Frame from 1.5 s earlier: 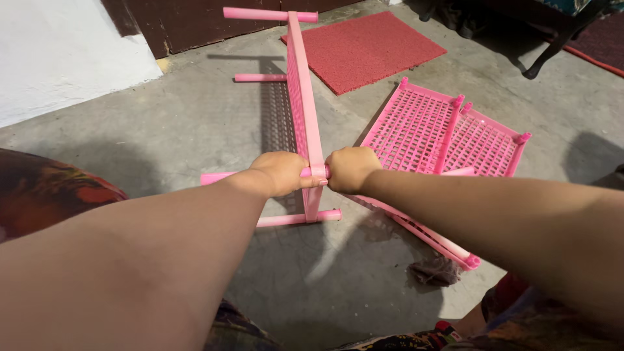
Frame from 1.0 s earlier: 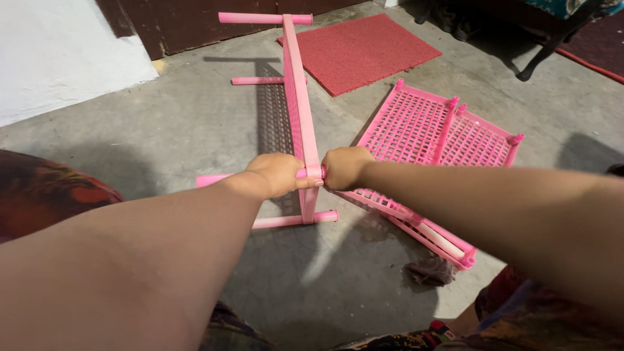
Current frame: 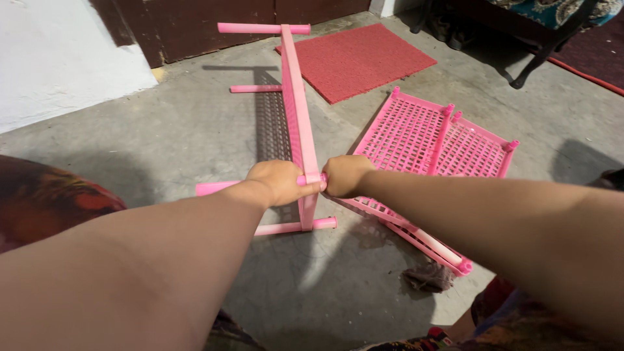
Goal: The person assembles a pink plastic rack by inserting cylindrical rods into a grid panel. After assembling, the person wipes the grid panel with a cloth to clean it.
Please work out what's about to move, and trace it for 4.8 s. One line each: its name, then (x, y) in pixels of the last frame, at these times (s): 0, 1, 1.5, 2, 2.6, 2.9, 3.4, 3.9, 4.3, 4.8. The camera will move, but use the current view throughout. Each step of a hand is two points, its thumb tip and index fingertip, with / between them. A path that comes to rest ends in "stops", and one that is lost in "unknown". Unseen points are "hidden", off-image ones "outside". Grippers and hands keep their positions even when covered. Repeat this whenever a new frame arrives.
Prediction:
pink grid panel with rod legs: (296, 129) (297, 131) (297, 131) (297, 130) (296, 131) (297, 129) (298, 131) (295, 129) (298, 131) (313, 118)
short pale pink foot tube: hidden hidden (332, 180) (332, 180) (331, 180) (344, 178) (397, 212) (444, 243) stops
short pink foot tube: (325, 223) (327, 225) (327, 224) (328, 224) (327, 223) (327, 223) (327, 222) (327, 222) (326, 225) (334, 188)
left hand: (325, 188)/(299, 194) (327, 190)/(299, 191) (325, 191)/(301, 192) (323, 194)/(296, 192) (321, 194)/(293, 192) (322, 192)/(293, 189) (321, 192)/(296, 190) (320, 193)/(295, 190) (313, 197)/(302, 190) (333, 89)/(313, 63)
right hand: (327, 186)/(333, 186) (329, 189)/(335, 189) (327, 188)/(334, 186) (329, 188)/(337, 188) (326, 189)/(335, 188) (339, 186)/(342, 178) (439, 220)/(442, 223) (407, 187)/(405, 170) (325, 204)/(315, 193) (335, 201)/(338, 195)

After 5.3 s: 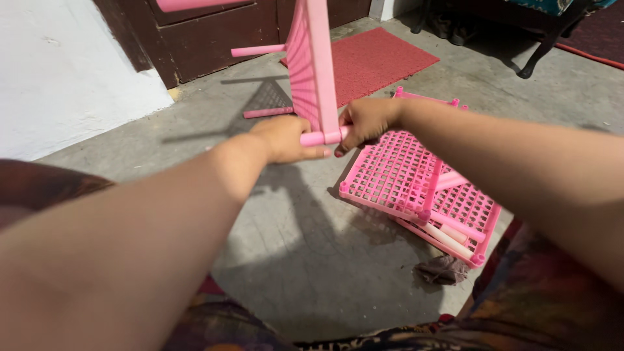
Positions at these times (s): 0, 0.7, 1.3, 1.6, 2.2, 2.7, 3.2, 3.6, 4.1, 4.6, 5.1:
pink grid panel with rod legs: (310, 63) (312, 40) (316, 43) (316, 45) (324, 47) (322, 40) (330, 35) (342, 39) (347, 43) stops
short pink foot tube: (346, 133) (339, 111) (339, 116) (336, 111) (346, 115) (345, 101) (374, 116) (390, 123) (380, 131) stops
left hand: (328, 157)/(308, 144) (334, 95)/(301, 124) (336, 110)/(298, 130) (337, 114)/(302, 124) (345, 120)/(300, 129) (335, 122)/(311, 113) (363, 140)/(331, 128) (372, 148)/(342, 136) (370, 151)/(332, 143) (369, 148)/(328, 142) (369, 148)/(326, 143)
right hand: (340, 157)/(349, 150) (334, 140)/(351, 134) (333, 143)/(351, 137) (336, 121)/(350, 125) (341, 140)/(360, 137) (341, 122)/(360, 116) (369, 131)/(378, 126) (377, 145)/(384, 139) (372, 152)/(386, 148) (373, 143)/(383, 142) (372, 137)/(384, 138)

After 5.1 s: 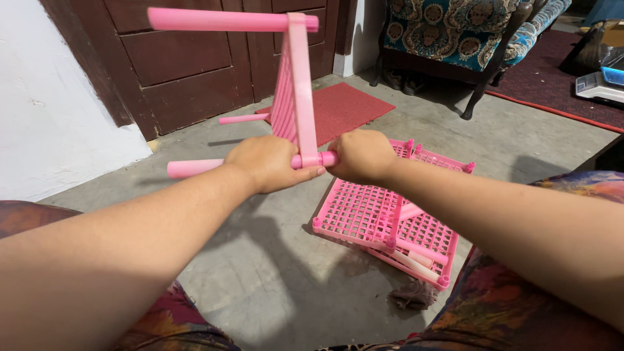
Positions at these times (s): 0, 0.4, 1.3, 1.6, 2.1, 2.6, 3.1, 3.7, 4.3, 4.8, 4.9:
short pink foot tube: (331, 158) (329, 158) (330, 157) (330, 156) (331, 156) (330, 157) (332, 157) (334, 158) (393, 210) (419, 233) (419, 233)
left hand: (321, 176)/(286, 176) (320, 174)/(285, 176) (319, 175)/(288, 175) (319, 174)/(286, 176) (320, 174)/(291, 173) (322, 168)/(283, 175) (322, 169)/(286, 172) (318, 167)/(287, 170) (313, 169)/(283, 171) (311, 159)/(279, 162) (311, 136)/(290, 131)
right hand: (327, 167)/(338, 167) (328, 165)/(338, 164) (330, 163)/(337, 163) (329, 161)/(334, 159) (331, 163)/(339, 164) (329, 160)/(340, 164) (329, 162)/(338, 162) (317, 175)/(321, 171) (403, 208)/(407, 209) (395, 204)/(400, 204) (369, 215)/(367, 200)

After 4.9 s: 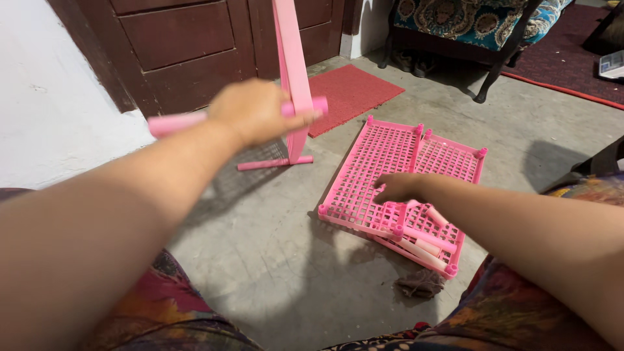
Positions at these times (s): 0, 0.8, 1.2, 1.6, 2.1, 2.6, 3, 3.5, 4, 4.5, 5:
pink grid panel with rod legs: (293, 73) (287, 121) (301, 124) (298, 125) (302, 123) (325, 147) (331, 176) (346, 193) (348, 202) (340, 199) (327, 180)
left hand: (321, 118)/(298, 113) outside/(293, 4) outside unknown
right hand: (379, 202)/(377, 186) (314, 205)/(325, 164) (304, 212)/(312, 185) (301, 200)/(314, 198) (305, 176)/(314, 180) (317, 152)/(323, 164) (326, 159)/(332, 170) (338, 157)/(343, 165) (339, 163)/(343, 171) (338, 157)/(337, 162) (327, 150)/(332, 174)

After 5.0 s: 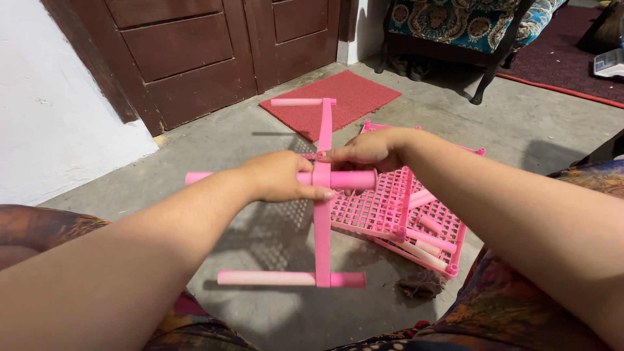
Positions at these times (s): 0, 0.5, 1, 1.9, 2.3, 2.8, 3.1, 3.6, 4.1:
pink grid panel with rod legs: (323, 185) (315, 184) (316, 186) (324, 178) stops
left hand: (328, 201)/(307, 189) (318, 203)/(301, 188) (314, 218)/(297, 213) (324, 212)/(309, 199) (342, 203)/(326, 196) (352, 200)/(328, 207) (349, 197)/(328, 203) stops
right hand: (322, 156)/(328, 179) (327, 214)/(333, 211) (323, 227)/(334, 223) (331, 215)/(342, 208) (353, 209)/(367, 207) (347, 215)/(364, 212) (347, 210)/(366, 207) (345, 206)/(356, 198) (347, 207)/(355, 198)

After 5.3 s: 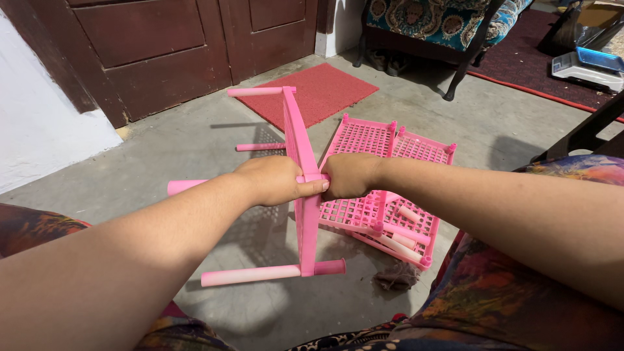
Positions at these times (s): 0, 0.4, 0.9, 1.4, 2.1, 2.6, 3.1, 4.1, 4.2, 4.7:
pink grid panel with rod legs: (302, 168) (302, 167) (302, 168) (300, 167) (301, 166) (299, 165) (302, 167) (290, 151) stops
left hand: (326, 188)/(305, 196) (327, 188)/(305, 196) (326, 187)/(307, 192) (326, 187)/(310, 190) (326, 186)/(306, 190) (325, 186)/(306, 189) (324, 186)/(303, 192) (304, 118)/(274, 126) (307, 115)/(289, 119) (305, 113)/(291, 117)
right hand: (323, 202)/(332, 194) (324, 202)/(332, 194) (325, 199)/(332, 190) (323, 198)/(328, 188) (321, 195)/(329, 187) (320, 194)/(328, 186) (325, 207)/(330, 206) (307, 132)/(330, 125) (307, 121)/(326, 117) (311, 121)/(325, 116)

